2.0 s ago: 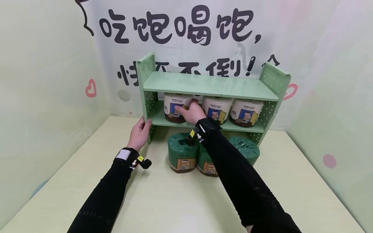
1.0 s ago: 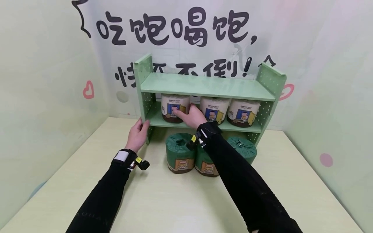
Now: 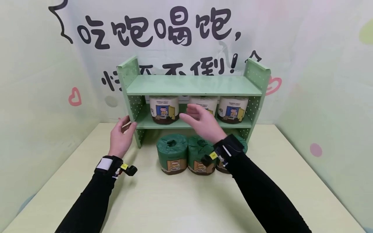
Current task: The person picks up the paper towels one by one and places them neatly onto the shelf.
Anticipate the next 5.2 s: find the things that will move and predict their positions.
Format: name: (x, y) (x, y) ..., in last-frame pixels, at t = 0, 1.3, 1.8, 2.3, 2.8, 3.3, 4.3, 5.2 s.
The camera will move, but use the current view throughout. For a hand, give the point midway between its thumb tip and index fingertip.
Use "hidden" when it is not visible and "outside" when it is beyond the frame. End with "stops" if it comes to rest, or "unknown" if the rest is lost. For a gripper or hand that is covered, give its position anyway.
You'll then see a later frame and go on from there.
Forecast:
green-wrapped paper roll: (172, 154) (172, 154) (172, 154) (172, 154) (172, 154) (171, 155) (164, 148) (180, 124)
left hand: (127, 118) (159, 132) (164, 141) (164, 147) (164, 148) (163, 148) (155, 139) (168, 114)
right hand: (180, 110) (255, 108) (245, 115) (245, 117) stops

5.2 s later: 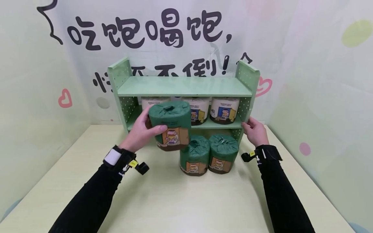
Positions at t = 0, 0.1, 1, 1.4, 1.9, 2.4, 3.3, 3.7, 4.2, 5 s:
green-wrapped paper roll: (171, 126) (173, 120) (191, 84) (196, 84) (199, 81) (204, 78) (215, 74) (220, 72) stops
left hand: (159, 116) (161, 109) (180, 73) (183, 75) (186, 72) (192, 69) (199, 68) (207, 70) (206, 69) (190, 97)

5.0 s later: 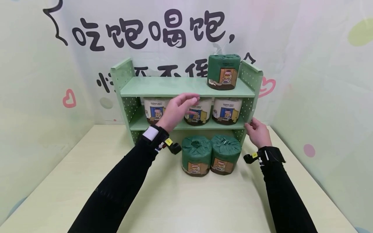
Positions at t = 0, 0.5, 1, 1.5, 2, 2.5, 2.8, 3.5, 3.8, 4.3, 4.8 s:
left hand: (192, 97) (186, 124) (182, 139) (184, 147) (185, 148) stops

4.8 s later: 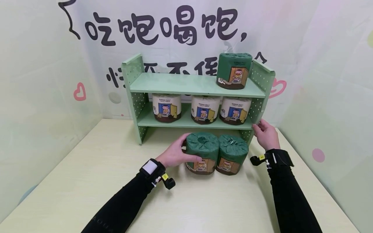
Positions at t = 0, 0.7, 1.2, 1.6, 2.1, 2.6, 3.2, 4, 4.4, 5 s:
green-wrapped paper roll: (202, 153) (204, 146) (202, 134) (202, 116) (198, 96) (197, 83) (195, 79) (196, 74) (197, 71) (198, 69)
left hand: (193, 146) (194, 139) (190, 127) (190, 108) (185, 86) (184, 74) (182, 71) (183, 68) (185, 66) (187, 65)

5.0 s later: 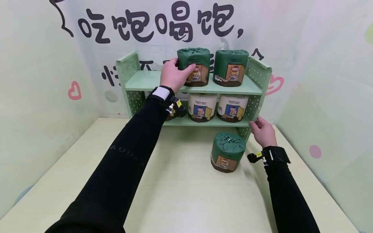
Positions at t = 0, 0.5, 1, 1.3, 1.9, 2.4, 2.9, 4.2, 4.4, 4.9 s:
left hand: (183, 62) (177, 60) (180, 65) (182, 69) (192, 88) (195, 105) (201, 121) (212, 144) (212, 144) (212, 148)

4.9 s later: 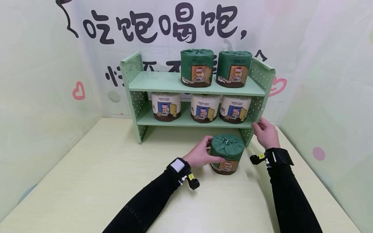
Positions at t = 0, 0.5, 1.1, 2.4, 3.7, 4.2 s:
green-wrapped paper roll: (227, 154) (224, 155) (222, 154) (218, 144) (199, 127) (186, 113)
left hand: (214, 149) (214, 149) (212, 148) (208, 136) (187, 119) (174, 103)

